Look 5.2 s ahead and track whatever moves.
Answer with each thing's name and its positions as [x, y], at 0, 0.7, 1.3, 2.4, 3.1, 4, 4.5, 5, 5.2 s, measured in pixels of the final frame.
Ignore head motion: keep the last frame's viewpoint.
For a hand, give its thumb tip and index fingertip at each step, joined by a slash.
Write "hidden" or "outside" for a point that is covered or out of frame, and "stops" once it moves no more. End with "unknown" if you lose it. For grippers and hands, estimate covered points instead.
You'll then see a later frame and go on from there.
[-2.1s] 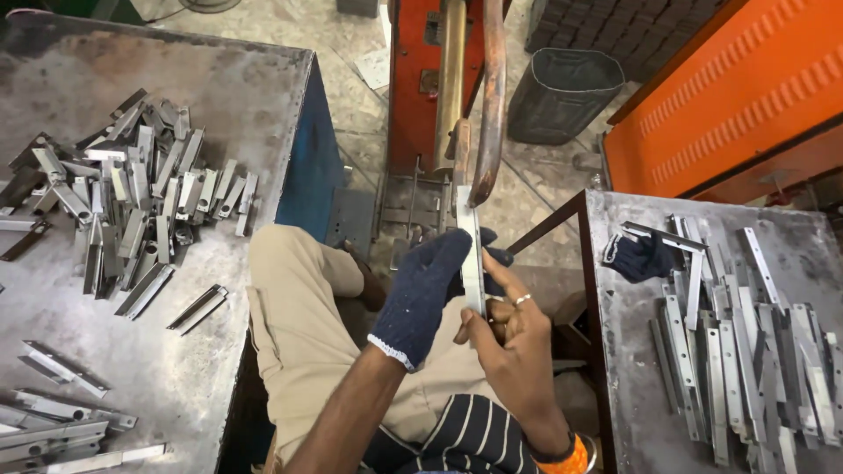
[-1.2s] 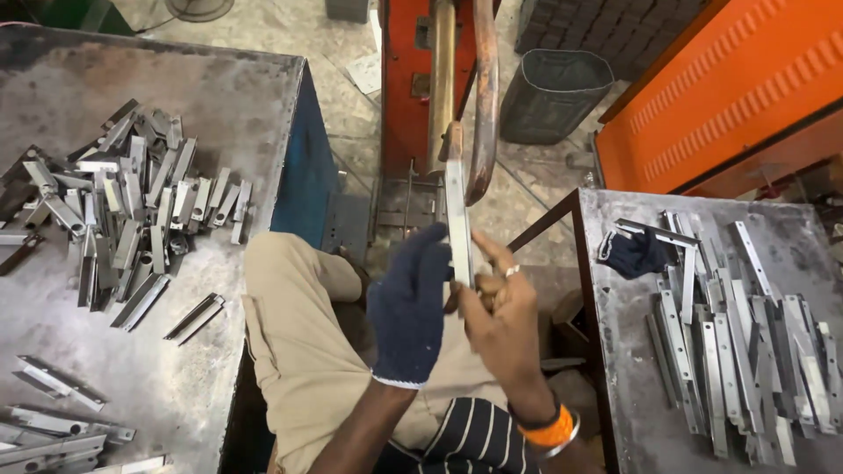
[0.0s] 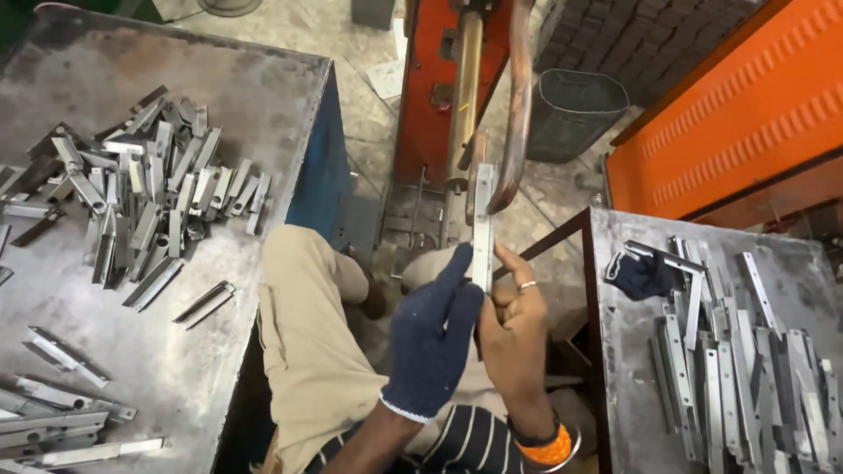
short metal channel: [204, 304] [204, 304] [216, 316] [385, 281] [388, 273] [477, 315] [507, 328] [441, 302] [421, 295]
long metal strip with holes: hidden hidden hidden hidden hidden hidden [649, 386] [504, 307] [448, 294]
left hand: [472, 291]/[464, 248] [106, 400]/[31, 424] [203, 319]/[202, 319] [367, 267]/[356, 252] [401, 290]/[381, 245] [481, 332]/[488, 317] [516, 324]/[522, 318] [442, 296]/[444, 282] [421, 289]/[428, 278]
right hand: [478, 293]/[496, 247] [265, 381]/[265, 374] [291, 374]/[289, 369] [410, 292]/[402, 280] [415, 300]/[409, 274] [530, 303]/[529, 301] [642, 382]/[649, 384] [494, 318]/[510, 296] [453, 310]/[454, 292]

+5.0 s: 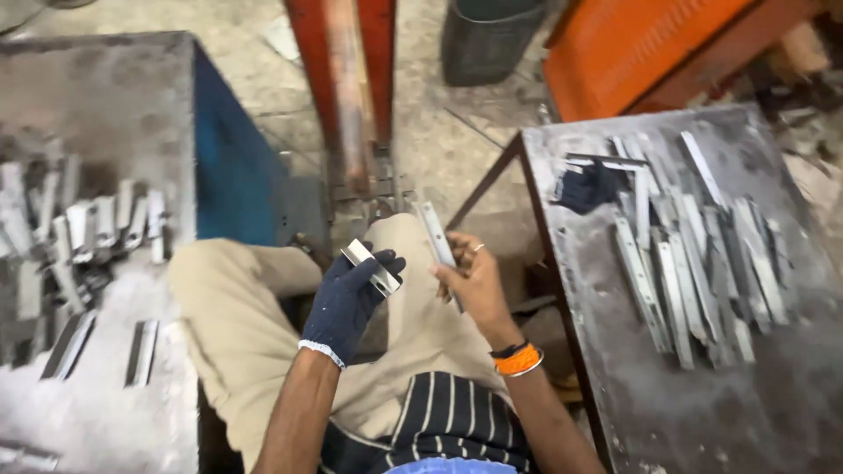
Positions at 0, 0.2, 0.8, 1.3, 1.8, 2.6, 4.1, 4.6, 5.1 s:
short metal channel: [371, 267] [343, 267] [294, 254] [303, 244] [318, 239] [319, 241] [370, 233] [384, 221] [377, 210]
long metal strip with holes: [441, 253] [372, 258] [298, 252] [303, 241] [316, 237] [315, 236] [368, 230] [380, 216] [372, 193]
left hand: [369, 261]/[371, 245] [342, 260]/[350, 246] [301, 248]/[321, 238] [309, 242]/[336, 226] [328, 245]/[345, 224] [317, 237]/[338, 231] [373, 226]/[401, 208] [381, 208]/[411, 196] [370, 194]/[383, 186]
right hand: [433, 267]/[446, 239] [384, 272]/[383, 252] [336, 284]/[320, 248] [349, 273]/[343, 250] [358, 270]/[353, 248] [354, 274]/[347, 246] [401, 272]/[400, 244] [406, 255]/[405, 230] [397, 255]/[402, 200]

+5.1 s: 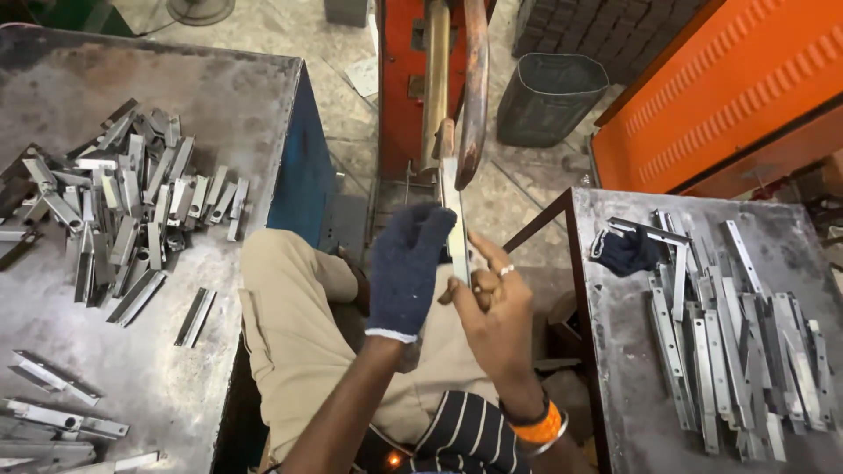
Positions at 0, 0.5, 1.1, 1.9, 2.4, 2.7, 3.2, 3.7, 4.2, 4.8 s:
short metal channel: [456, 237] [458, 209] [457, 225] hidden hidden [74, 444] stops
long metal strip with holes: [454, 221] [456, 177] [454, 202] hidden hidden [51, 442] stops
short metal channel: [195, 317] [195, 317] [195, 317] [195, 317] [196, 322] [183, 324] [195, 315] [215, 292] [393, 269] [481, 307]
left hand: [445, 221]/[454, 217] [453, 230]/[451, 210] [444, 266]/[443, 239] [106, 393]/[46, 400] [180, 334]/[175, 333] [175, 310]/[156, 318] [241, 319]/[238, 318] [209, 290]/[208, 291] [384, 279]/[390, 258] [474, 272]/[499, 294]
right hand: [456, 281]/[470, 232] [458, 234]/[465, 191] [456, 268]/[469, 224] [250, 353]/[242, 348] [303, 295]/[314, 307] [295, 292]/[301, 302] [315, 292]/[315, 294] [286, 296]/[282, 290] [405, 289]/[401, 298] [632, 337]/[640, 341]

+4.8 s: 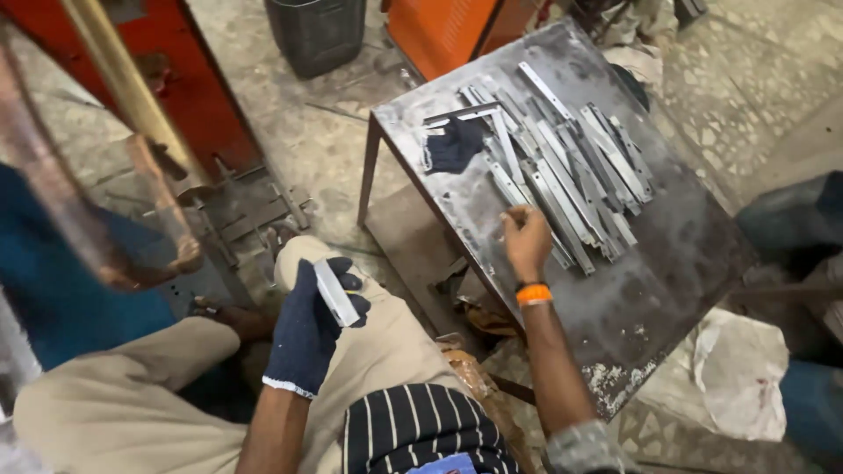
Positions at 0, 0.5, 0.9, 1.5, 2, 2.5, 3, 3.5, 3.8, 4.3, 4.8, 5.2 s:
short metal channel: [336, 292] [357, 291] [358, 291] [346, 294] [351, 285] [275, 300] [221, 317] [224, 308] stops
long metal strip with holes: hidden hidden hidden [511, 205] [501, 198] [269, 290] [187, 337] [188, 328] [186, 330] [190, 328] [184, 329] [183, 327]
left hand: [302, 266]/[346, 267] [328, 262]/[371, 263] [330, 260]/[371, 261] [330, 267]/[358, 255] [339, 282]/[347, 256] [244, 313]/[256, 285] [174, 357]/[196, 313] [186, 355]/[196, 317] [180, 357]/[198, 317] [191, 351]/[206, 314] [175, 340]/[204, 311] [174, 347]/[193, 305]
right hand: [501, 217]/[509, 215] [492, 215]/[498, 209] [527, 195]/[529, 182] [496, 215]/[503, 210] [490, 195]/[497, 196] [296, 309]/[287, 290] [244, 361]/[215, 332] [232, 358]/[215, 331] [240, 353]/[224, 329] [242, 357]/[220, 331] [239, 365]/[207, 330] [235, 361]/[212, 328]

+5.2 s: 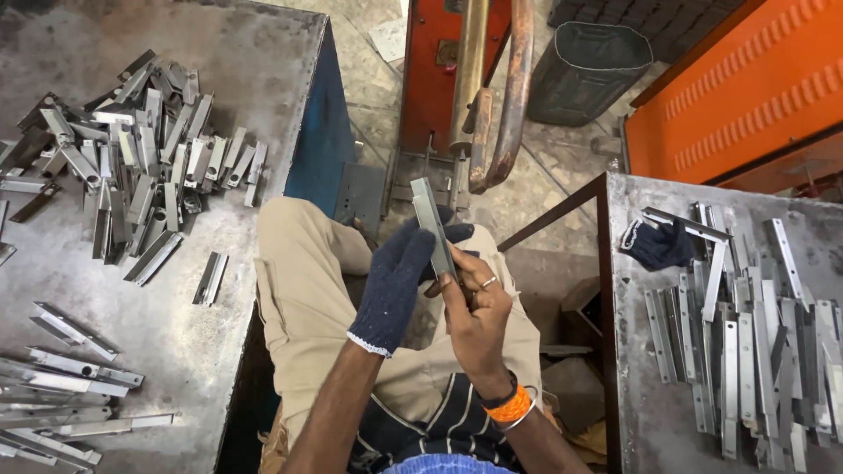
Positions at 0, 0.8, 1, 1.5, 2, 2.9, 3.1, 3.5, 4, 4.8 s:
short metal channel: [433, 237] [488, 243] [489, 236] [488, 249] [479, 204] [475, 236] [482, 214] [478, 197] [487, 210] [228, 292]
long metal strip with holes: [433, 230] [489, 239] [489, 230] [488, 241] [480, 187] [476, 211] [485, 194] [481, 166] [490, 182] [239, 281]
left hand: [425, 238]/[444, 222] [488, 239]/[513, 229] [489, 226]/[513, 220] [488, 225]/[516, 222] [477, 214]/[474, 182] [490, 260]/[484, 239] [492, 251]/[486, 211] [490, 221]/[481, 178] [498, 235]/[485, 192] [125, 366]/[72, 382]
right hand: [444, 278]/[447, 245] [496, 295]/[505, 263] [496, 283]/[509, 244] [492, 295]/[504, 251] [487, 240]/[503, 190] [487, 264]/[503, 216] [491, 261]/[507, 214] [489, 227]/[500, 179] [502, 241]/[513, 192] [294, 342]/[303, 335]

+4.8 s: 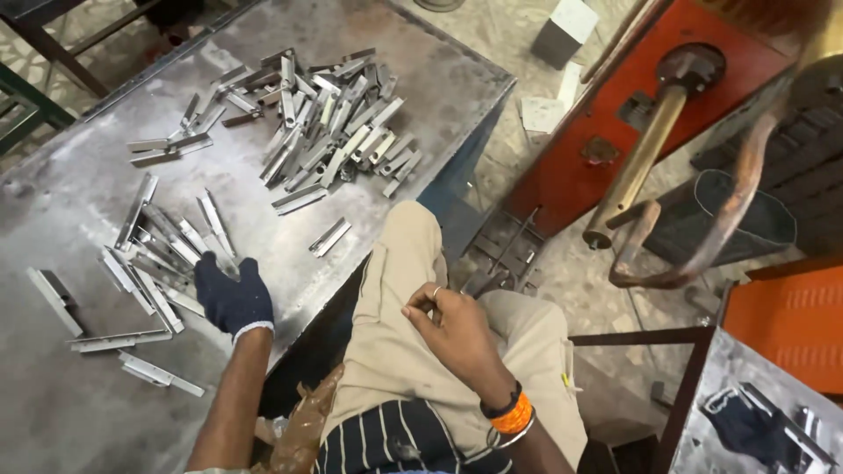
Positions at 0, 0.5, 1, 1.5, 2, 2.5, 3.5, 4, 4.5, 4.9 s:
short metal channel: [345, 244] [213, 225] stops
long metal strip with holes: [359, 240] [230, 230] stops
short metal channel: [331, 237] [337, 232] [387, 217] [574, 353] [573, 377] [561, 351] [549, 331] [525, 301] [533, 293] [531, 265]
long metal strip with holes: hidden hidden hidden hidden outside outside [656, 375] [563, 312] [549, 295] [550, 267]
left hand: [249, 263]/[210, 256] [341, 229]/[333, 231] [398, 200]/[394, 205] [583, 349]/[575, 333] [582, 361]/[595, 366] [560, 328]/[577, 337] [553, 318]/[564, 317] [521, 286]/[531, 287] [529, 280]/[538, 287] [522, 257]/[530, 266]
right hand: [406, 311]/[413, 309] [430, 314]/[435, 310] [460, 290]/[462, 286] [577, 334]/[572, 334] [680, 414]/[662, 407] outside [659, 382]/[656, 366] [544, 339]/[562, 308] [533, 332]/[545, 305] [532, 298]/[539, 282]

